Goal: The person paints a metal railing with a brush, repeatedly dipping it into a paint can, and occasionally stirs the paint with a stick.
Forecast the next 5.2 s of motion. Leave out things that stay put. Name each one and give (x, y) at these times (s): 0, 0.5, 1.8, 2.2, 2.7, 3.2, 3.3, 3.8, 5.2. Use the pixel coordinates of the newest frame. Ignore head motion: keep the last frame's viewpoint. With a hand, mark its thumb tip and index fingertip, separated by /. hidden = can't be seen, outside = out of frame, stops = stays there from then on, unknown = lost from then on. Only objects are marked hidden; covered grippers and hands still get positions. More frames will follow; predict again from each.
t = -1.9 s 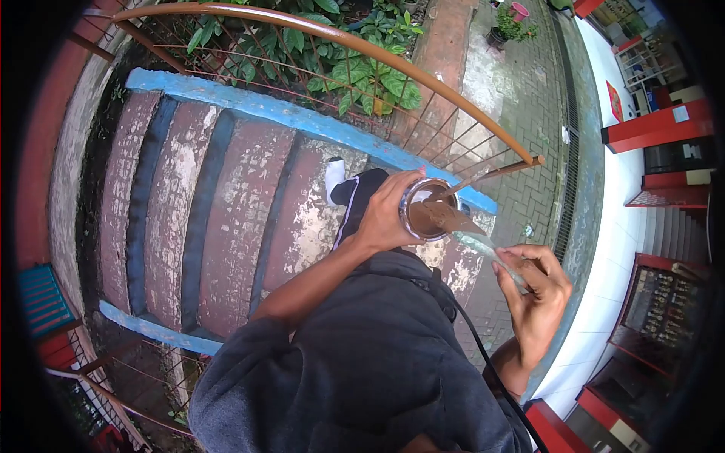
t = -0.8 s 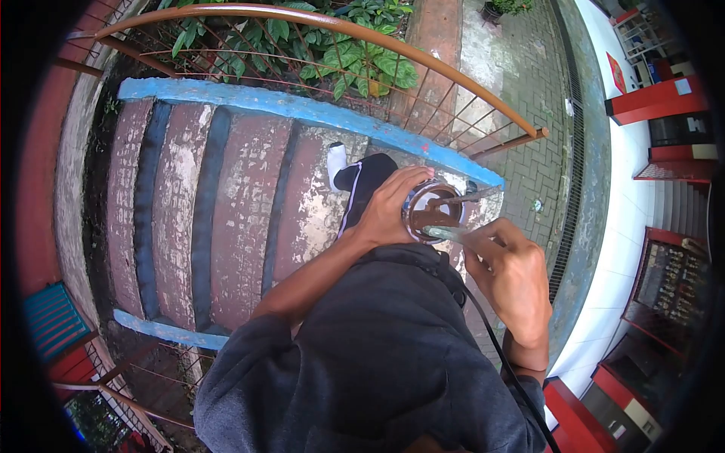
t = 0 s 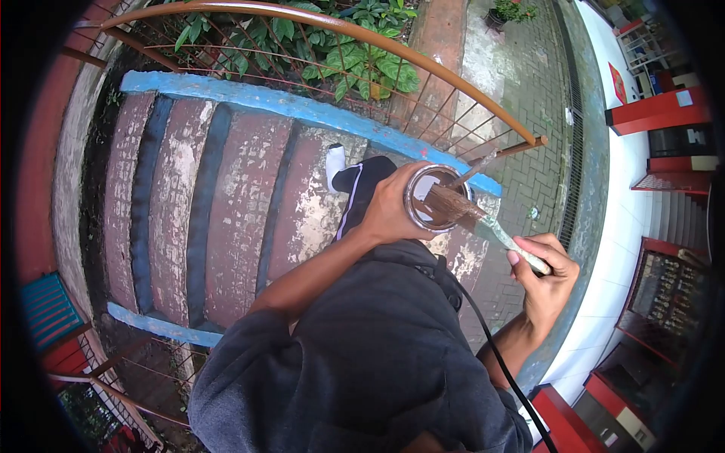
open can of brown paint: (437, 198) (440, 198) (454, 177) (454, 176) (450, 176) (448, 178) (447, 177) (444, 181) (437, 187)
paintbrush with pale green handle: (485, 224) (494, 210) (508, 197) (506, 196) (499, 194) (494, 198) (500, 201) (496, 200) (486, 212)
left hand: (437, 229)/(432, 164) (440, 230)/(436, 162) (462, 212)/(447, 141) (463, 212)/(446, 140) (453, 212)/(438, 138) (453, 212)/(437, 140) (451, 213)/(434, 140) (446, 218)/(432, 141) (439, 220)/(427, 149)
right hand: (512, 255)/(517, 237) (512, 241)/(519, 226) (510, 229)/(516, 225) (510, 231)/(517, 227) (506, 229)/(512, 224) (506, 236)/(514, 228) (510, 239)/(518, 232) (508, 240)/(515, 231) (503, 247)/(509, 238)

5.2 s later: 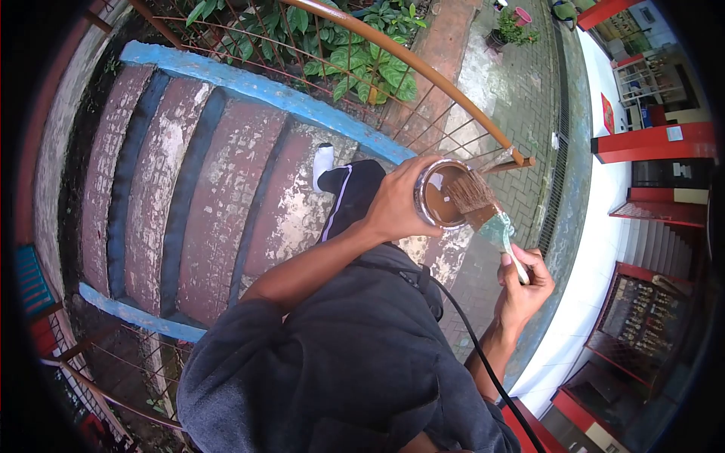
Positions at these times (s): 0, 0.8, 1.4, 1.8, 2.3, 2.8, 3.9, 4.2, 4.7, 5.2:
open can of brown paint: (445, 194) (446, 194) (427, 187) (394, 171) (341, 155) (326, 155) (326, 159) hidden hidden hidden
paintbrush with pale green handle: (489, 222) (485, 213) (484, 199) (465, 178) (400, 149) (372, 139) (388, 134) (392, 132) (392, 140) (399, 138)
left hand: (443, 226)/(441, 157) (445, 228)/(444, 157) (434, 222)/(423, 158) (415, 197)/(387, 152) (358, 168)/(332, 142) (340, 166)/(317, 143) (340, 171)/(318, 149) unknown
right hand: (502, 256)/(509, 247) (502, 247)/(505, 239) (489, 241)/(483, 227) (469, 217)/(460, 206) (402, 167)/(397, 164) (372, 148)/(372, 148) (387, 143)/(391, 138) (391, 142)/(396, 136) (391, 150)/(394, 144) (400, 148)/(402, 142)

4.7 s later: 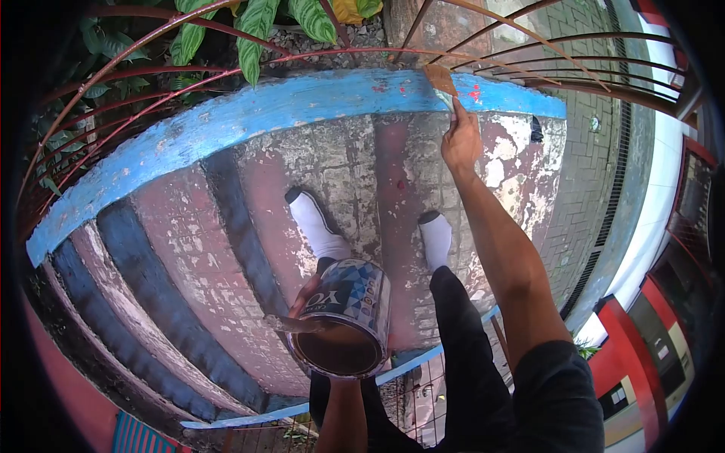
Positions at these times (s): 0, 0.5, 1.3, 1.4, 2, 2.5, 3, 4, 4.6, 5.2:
paintbrush with pale green handle: (446, 91) (463, 85) (438, 86) (437, 88) (444, 56) (437, 56) (448, 97) (451, 72) (427, 70) (421, 74)
right hand: (453, 115)/(454, 98) (476, 110)/(474, 92) (451, 110)/(448, 96) (447, 110)/(442, 101) (475, 84)/(463, 68) (451, 63)/(456, 61) (461, 119)/(460, 114) (455, 97)/(460, 90) (453, 100)/(443, 80) (440, 112)/(433, 89)

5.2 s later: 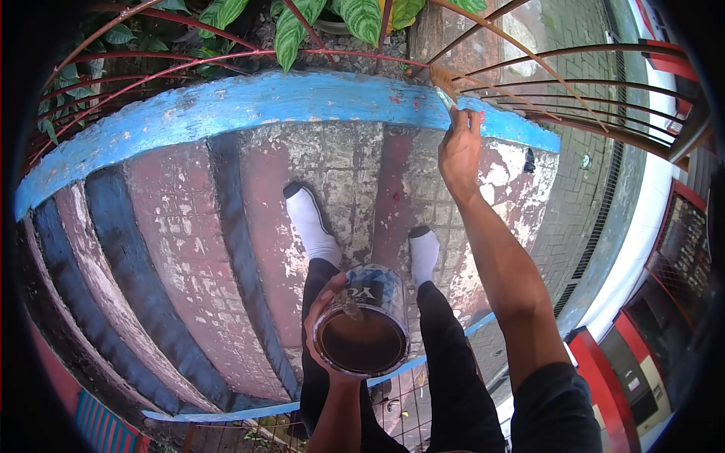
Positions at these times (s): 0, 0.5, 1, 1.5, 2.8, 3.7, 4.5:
open can of brown paint: (362, 323) (365, 326) (354, 335) (345, 331) (339, 333) (336, 335) (341, 331)
paintbrush with pale green handle: (445, 92) (433, 90) (439, 79) (412, 99) (425, 75) (406, 81) (384, 94)
left hand: (364, 324)/(335, 292) (359, 324)/(337, 295) (360, 333)/(325, 304) (334, 329)/(314, 300) (338, 330)/(307, 304) (338, 332)/(307, 305) (355, 328)/(310, 302)
right hand: (457, 130)/(454, 107) (456, 124)/(448, 103) (455, 121)/(454, 101) (431, 134)/(426, 113) (447, 112)/(444, 90) (433, 108)/(424, 89) (410, 124)/(402, 106)

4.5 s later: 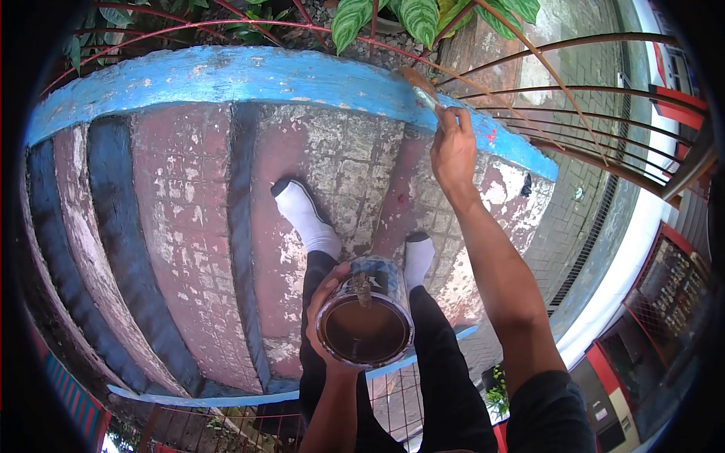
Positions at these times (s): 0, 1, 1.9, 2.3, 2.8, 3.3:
open can of brown paint: (366, 314) (350, 329) (383, 315) (376, 315) stops
paintbrush with pale green handle: (425, 94) (421, 81) (439, 81) (456, 81) (442, 82) (464, 77)
left hand: (379, 312)/(336, 279) (397, 346)/(312, 284) (425, 334)/(352, 268) (415, 331)/(339, 267) (375, 310)/(339, 276) (406, 325)/(342, 269)
right hand: (444, 126)/(439, 108) (426, 121)/(432, 108) (433, 118)/(441, 103) (466, 116)/(468, 102) (439, 119)/(448, 103) (474, 113)/(480, 99)

